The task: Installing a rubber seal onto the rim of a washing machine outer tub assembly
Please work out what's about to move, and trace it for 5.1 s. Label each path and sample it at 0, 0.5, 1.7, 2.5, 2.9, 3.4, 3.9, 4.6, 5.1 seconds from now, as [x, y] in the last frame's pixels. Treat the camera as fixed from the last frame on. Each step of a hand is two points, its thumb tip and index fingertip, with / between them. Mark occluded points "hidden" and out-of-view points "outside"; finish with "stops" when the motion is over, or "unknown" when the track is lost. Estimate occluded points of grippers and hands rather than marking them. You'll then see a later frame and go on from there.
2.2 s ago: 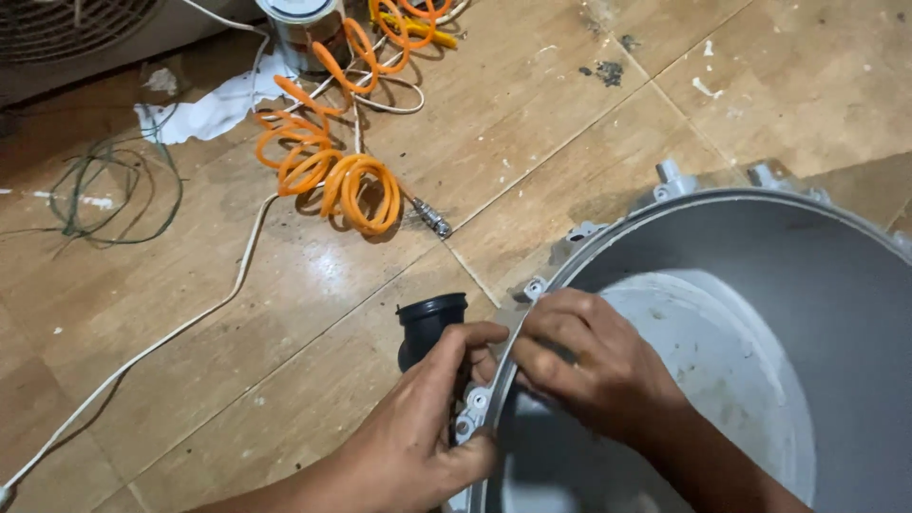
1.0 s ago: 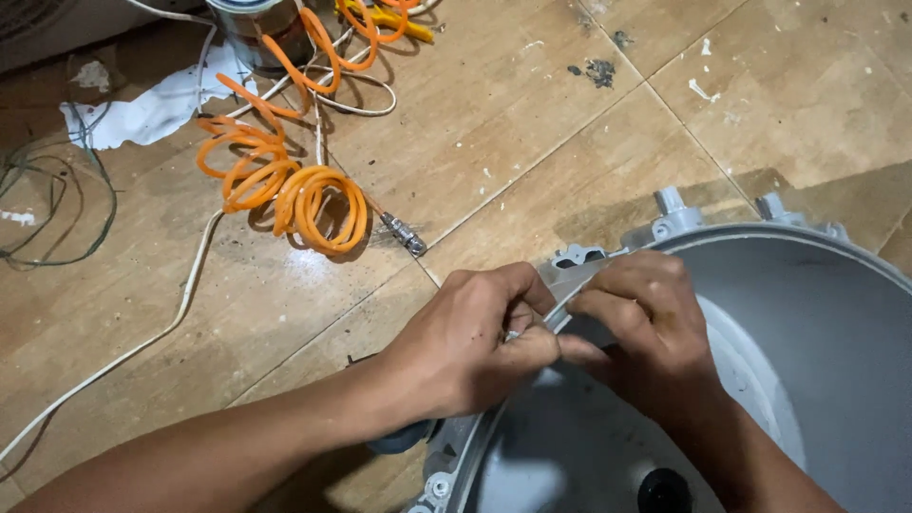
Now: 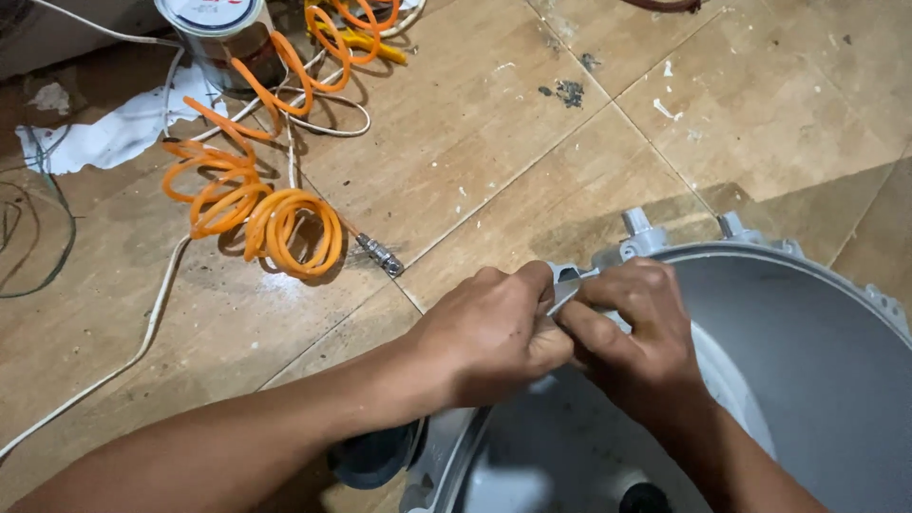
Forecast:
grey plastic washing machine tub: [712, 399] [725, 409] [812, 468] [802, 464] [800, 470] [793, 475] [792, 480] [783, 481] [791, 494]
left hand: [549, 335]/[532, 321] [536, 376]/[555, 303] [600, 459]/[611, 400] [611, 475]/[616, 446] [616, 471]/[621, 443] [606, 472]/[612, 439] [599, 475]/[610, 440] [605, 486]/[606, 451] [607, 469]/[613, 439]
right hand: [549, 324]/[564, 317] [543, 344]/[566, 328] [657, 481]/[660, 451] [604, 497]/[610, 488] outside [600, 508]/outside outside outside outside

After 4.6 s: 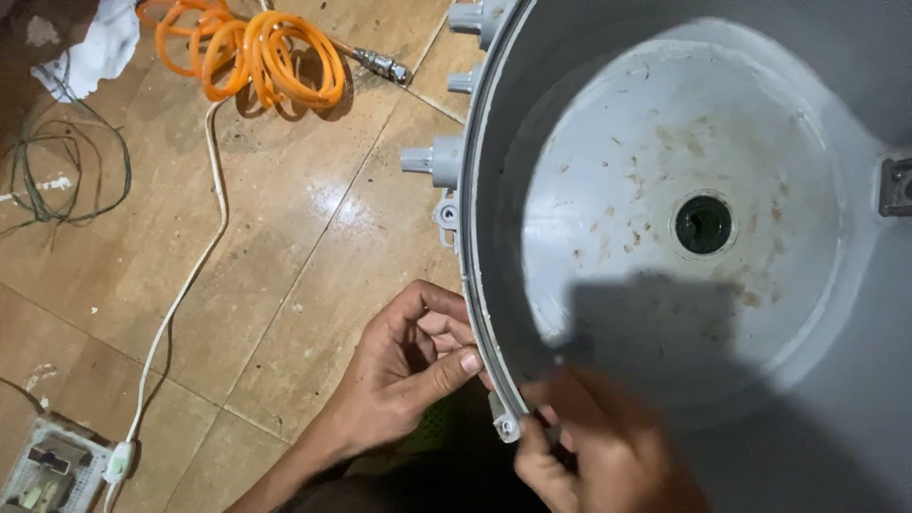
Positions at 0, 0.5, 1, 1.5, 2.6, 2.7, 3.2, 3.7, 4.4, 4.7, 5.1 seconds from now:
grey plastic washing machine tub: [695, 231] [701, 243] [691, 259] [679, 279] [653, 281] [672, 292] [702, 329] [694, 304] [710, 335] [715, 318] [691, 287]
left hand: [476, 362]/[473, 324] [464, 347]/[468, 311] [453, 308]/[464, 281] [452, 210]/[465, 180] outside outside [454, 378]/[458, 371] outside [451, 320]/[462, 343] [455, 466]/[463, 475] outside
right hand: [544, 434]/[532, 409] [505, 399]/[514, 401] [560, 469]/[543, 436] [480, 339]/[482, 308] [482, 406]/[509, 392] [497, 411]/[525, 398] [504, 404]/[525, 395] [510, 429]/[537, 408] [518, 400]/[527, 381] [511, 431]/[523, 419] [518, 454]/[540, 430]

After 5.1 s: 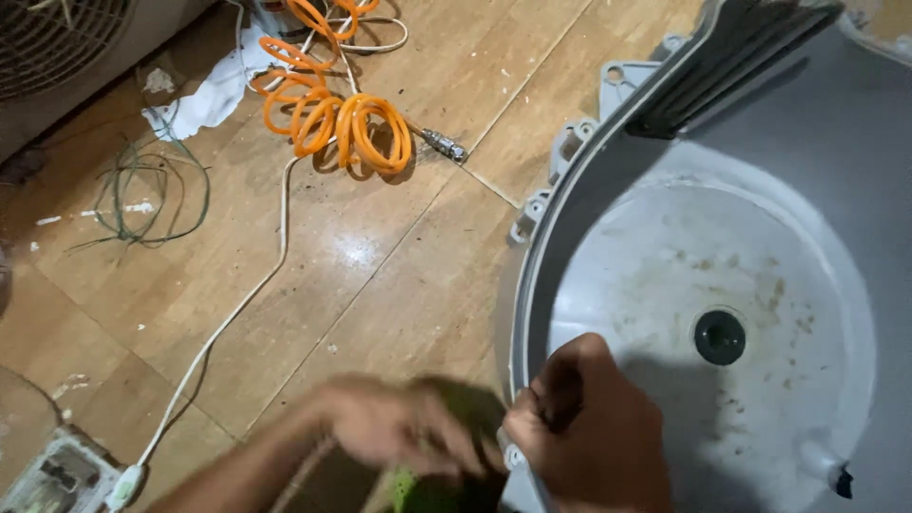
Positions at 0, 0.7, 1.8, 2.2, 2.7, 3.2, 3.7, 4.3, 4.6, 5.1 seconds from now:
grey plastic washing machine tub: [715, 292] [734, 328] [732, 306] [722, 308] [710, 304] [711, 287] [722, 282] [740, 314] [732, 299] [706, 278]
left hand: [441, 474]/[482, 474] [520, 267]/[539, 259] [480, 266]/[497, 268] [474, 276]/[492, 305] [484, 345]/[476, 364] [488, 490]/[515, 493] [441, 363]/[455, 343] [484, 368]/[494, 338] [461, 423]/[490, 392] [433, 383]/[440, 376]
right hand: [526, 414]/[552, 396] [534, 372]/[554, 368] [539, 382]/[562, 376] [528, 348]/[547, 347] [518, 303]/[554, 283] [485, 380]/[531, 330] [497, 383]/[527, 331] [500, 388]/[546, 339] [508, 405]/[561, 343] [494, 398]/[544, 341]

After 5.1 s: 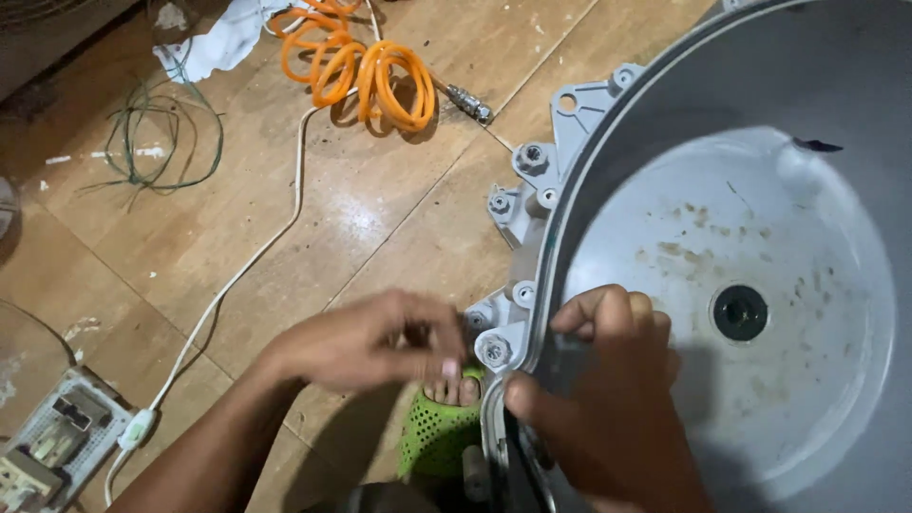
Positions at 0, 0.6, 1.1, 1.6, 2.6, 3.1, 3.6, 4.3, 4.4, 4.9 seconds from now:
grey plastic washing machine tub: [734, 278] [726, 290] [722, 277] [700, 265] [723, 297] [723, 300] [700, 290] [667, 271] [666, 268] [644, 260]
left hand: [444, 377]/[450, 371] [492, 356]/[500, 328] [472, 403]/[494, 363] [429, 408]/[426, 409] [451, 504]/[456, 512] [465, 502]/[453, 491] outside/[442, 504] [466, 130]/[484, 102] [465, 143]/[483, 117] [419, 239]/[431, 209]
right hand: [508, 394]/[560, 338] [537, 361]/[551, 332] [541, 332]/[561, 308] [520, 366]/[554, 332] [524, 380]/[555, 339] [553, 504]/[567, 465] [505, 413]/[522, 389] [511, 460]/[521, 421] [498, 444]/[517, 417] [481, 386]/[506, 366]

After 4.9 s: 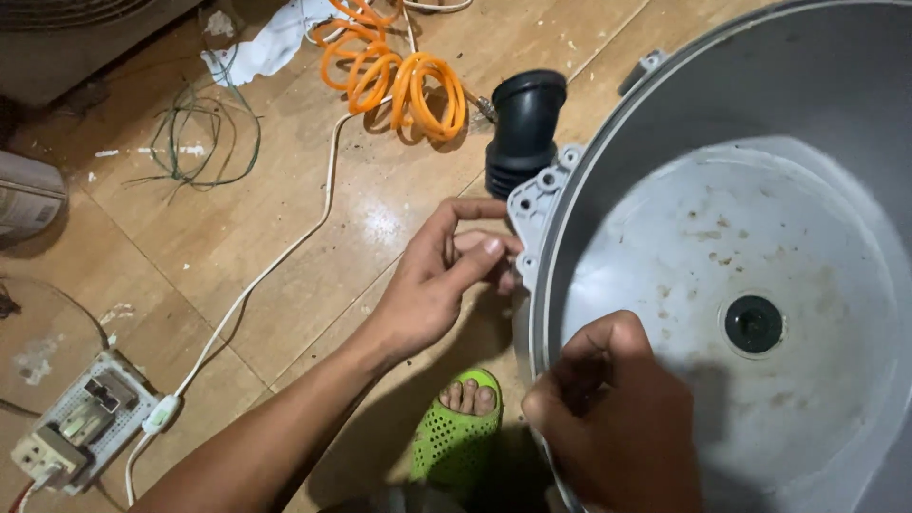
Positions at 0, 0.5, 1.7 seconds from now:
grey plastic washing machine tub: [738, 285] [752, 290] [754, 270]
left hand: [495, 246]/[504, 215] [494, 283]/[503, 249] [521, 289]/[519, 296]

